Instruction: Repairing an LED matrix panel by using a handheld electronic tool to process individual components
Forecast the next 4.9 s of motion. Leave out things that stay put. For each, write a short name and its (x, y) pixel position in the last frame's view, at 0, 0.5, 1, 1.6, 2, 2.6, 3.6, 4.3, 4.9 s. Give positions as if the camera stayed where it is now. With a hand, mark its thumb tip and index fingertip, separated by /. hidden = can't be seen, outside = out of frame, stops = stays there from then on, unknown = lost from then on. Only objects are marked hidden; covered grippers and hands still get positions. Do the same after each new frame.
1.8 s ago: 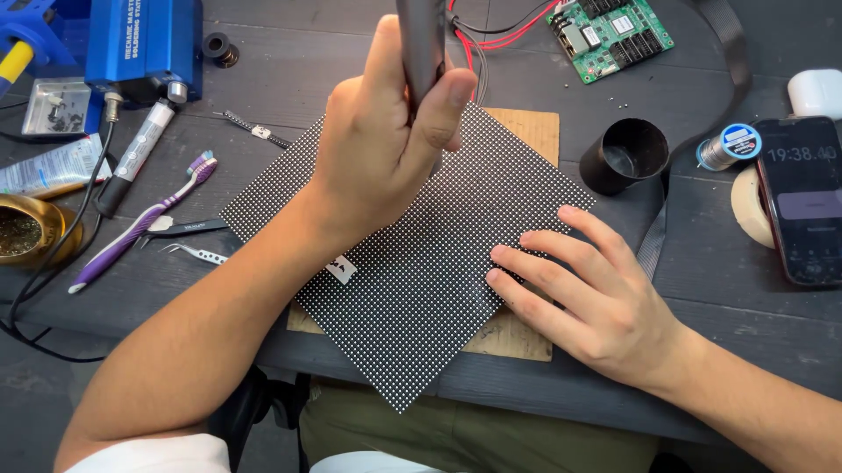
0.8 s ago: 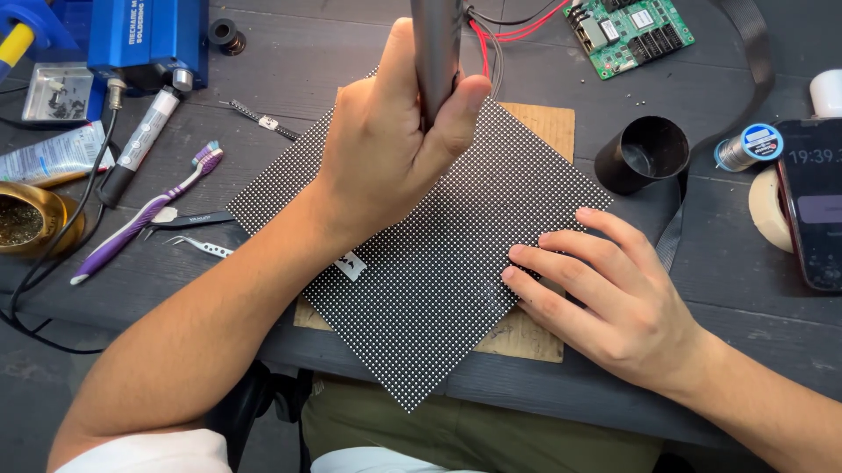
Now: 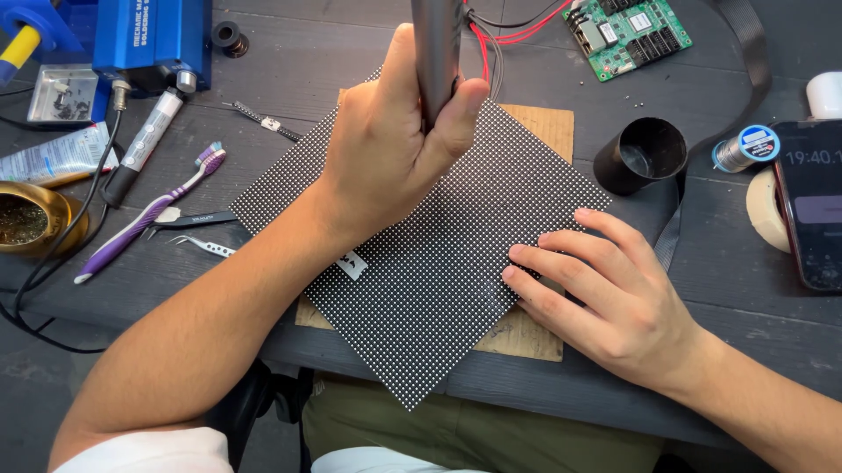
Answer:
gray cylindrical electric screwdriver: (439, 72) (439, 75) (442, 79) (443, 81) (440, 78) (453, 51) (455, 60) stops
left hand: (477, 89)/(444, 83) (476, 93)/(444, 83) (475, 99)/(443, 93) (476, 103)/(440, 102) (475, 106)/(446, 100) (502, 74)/(471, 71) (501, 85)/(472, 75) (498, 84)/(474, 73) (499, 87)/(479, 71)
right hand: (530, 289)/(510, 274) (528, 288)/(510, 275) (529, 287)/(509, 274) (489, 331)/(465, 282) (478, 326)/(421, 298) stops

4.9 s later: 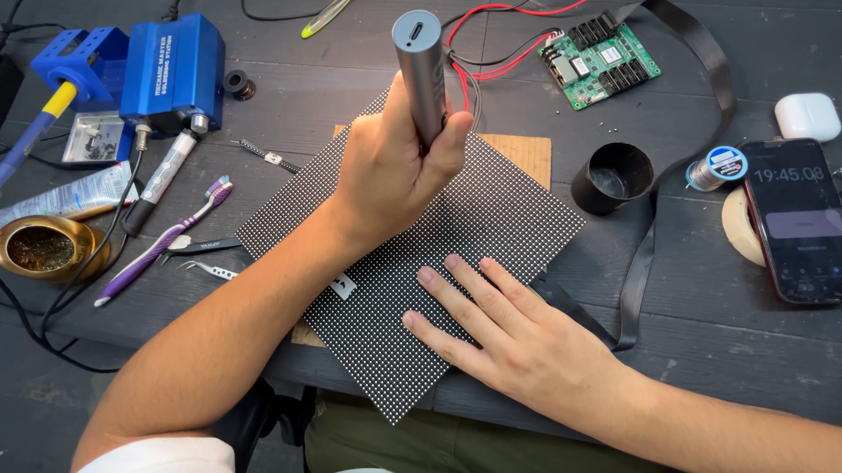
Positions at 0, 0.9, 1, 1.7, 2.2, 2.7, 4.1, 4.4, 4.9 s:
gray cylindrical electric screwdriver: (425, 102) (421, 91) (426, 80) (455, 111) (456, 114) (462, 120) (395, 127) stops
left hand: (461, 122)/(446, 108) (468, 119)/(445, 116) (482, 110)/(459, 112) (497, 138)/(470, 131) (499, 140)/(473, 127) (502, 143)/(478, 124) (450, 154)/(465, 165) (447, 156)/(461, 162) (452, 161)/(463, 167)
right hand: (461, 337)/(407, 313) (463, 337)/(410, 315) (464, 336)/(411, 315) (463, 335)/(413, 316) (461, 338)/(411, 317) (462, 337)/(412, 314) (493, 256)/(494, 247) stops

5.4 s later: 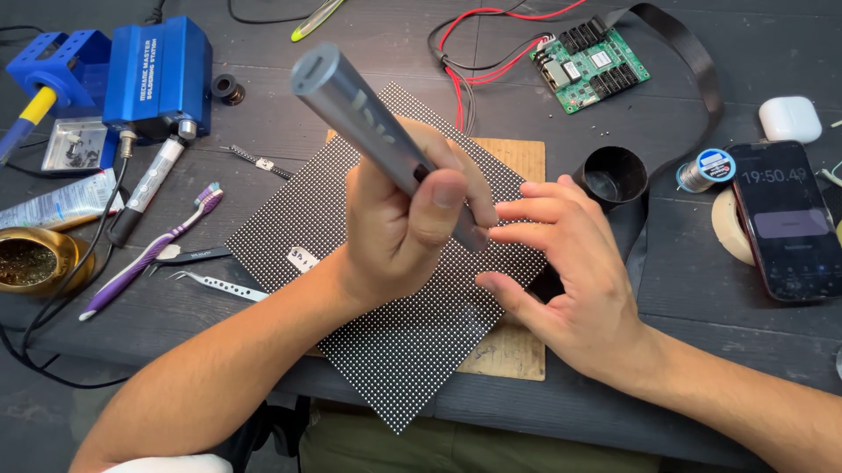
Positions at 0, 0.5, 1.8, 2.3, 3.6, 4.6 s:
gray cylindrical electric screwdriver: (388, 145) (433, 117) (445, 114) (445, 116) (450, 130) (443, 123)
left hand: (451, 174)/(458, 176) (478, 145)/(461, 136) (487, 148)/(464, 137) (487, 148)/(467, 136) (489, 159)/(470, 134) (492, 156)/(471, 139)
right hand: (483, 280)/(497, 238) (431, 402)/(398, 368) (452, 368)/(398, 364) (451, 371)/(399, 363) (447, 367)/(397, 356) (438, 370)/(396, 357)

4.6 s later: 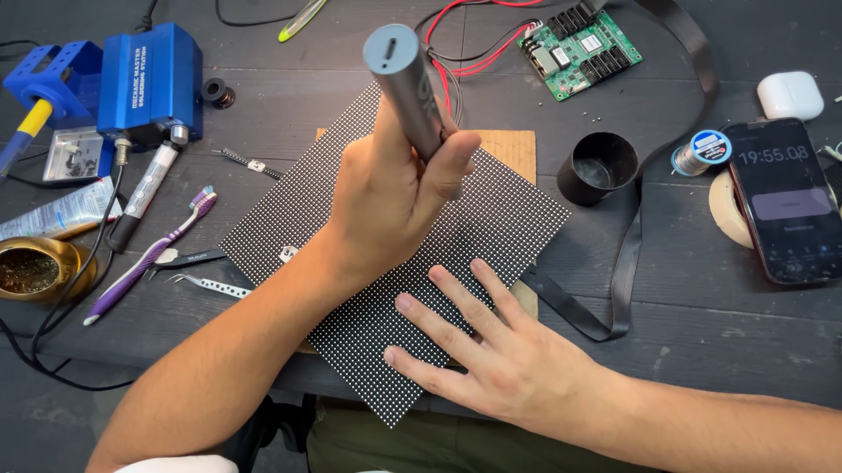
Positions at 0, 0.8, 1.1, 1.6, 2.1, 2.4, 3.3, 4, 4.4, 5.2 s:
gray cylindrical electric screwdriver: (416, 113) (423, 112) (424, 113) (428, 115) (434, 114) (438, 114) (403, 93) (397, 85) (397, 86) (402, 90)
left hand: (466, 144)/(447, 129) (470, 143)/(452, 129) (468, 144)/(451, 129) (472, 144)/(455, 124) (474, 147)/(458, 124) (478, 146)/(458, 126) (454, 128)/(436, 120) (439, 114)/(420, 110) stops

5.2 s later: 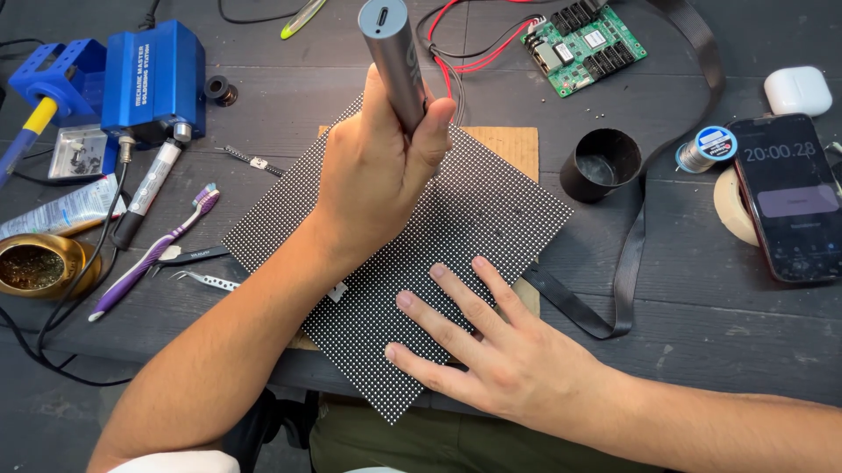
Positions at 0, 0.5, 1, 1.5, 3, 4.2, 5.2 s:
gray cylindrical electric screwdriver: (403, 85) (407, 87) (410, 89) (408, 84) (478, 166) (490, 178) (499, 177)
left hand: (442, 114)/(422, 102) (446, 117)/(424, 100) (446, 117)/(427, 104) (448, 113)/(426, 108) (520, 201)/(502, 184) (528, 212)/(513, 188) (536, 210)/(509, 187)
right hand: (431, 359)/(384, 350) (429, 357)/(385, 348) (430, 358)/(384, 348) (426, 359)/(386, 349) (444, 350)/(392, 348) stops

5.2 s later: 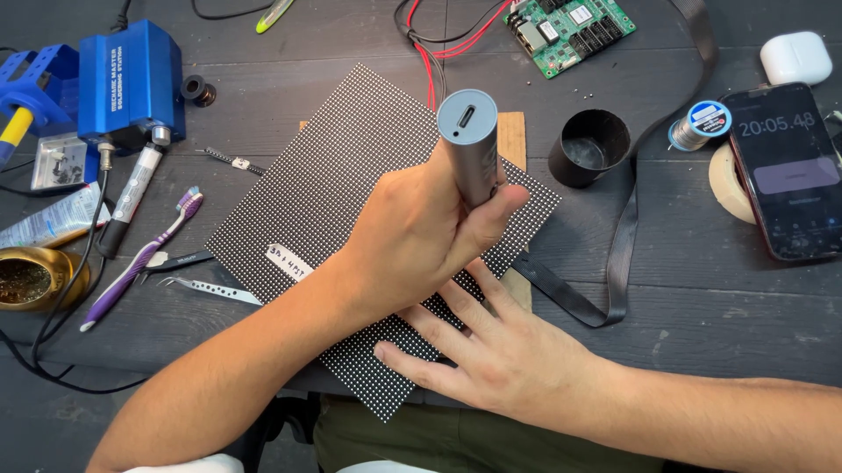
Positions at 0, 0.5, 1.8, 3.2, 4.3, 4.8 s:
gray cylindrical electric screwdriver: (475, 168) (465, 161) (332, 122) (330, 133) (457, 128) (464, 142)
left hand: (513, 201)/(487, 178) (506, 200)/(483, 178) (368, 134)/(415, 154) (385, 155)/(429, 156) (515, 169)/(509, 165) (516, 179)/(496, 179)
right hand: (436, 343)/(381, 348) (434, 344)/(380, 349) (475, 239)/(480, 210) (465, 265)/(490, 172) (536, 223)/(523, 162) (529, 219)/(520, 160)

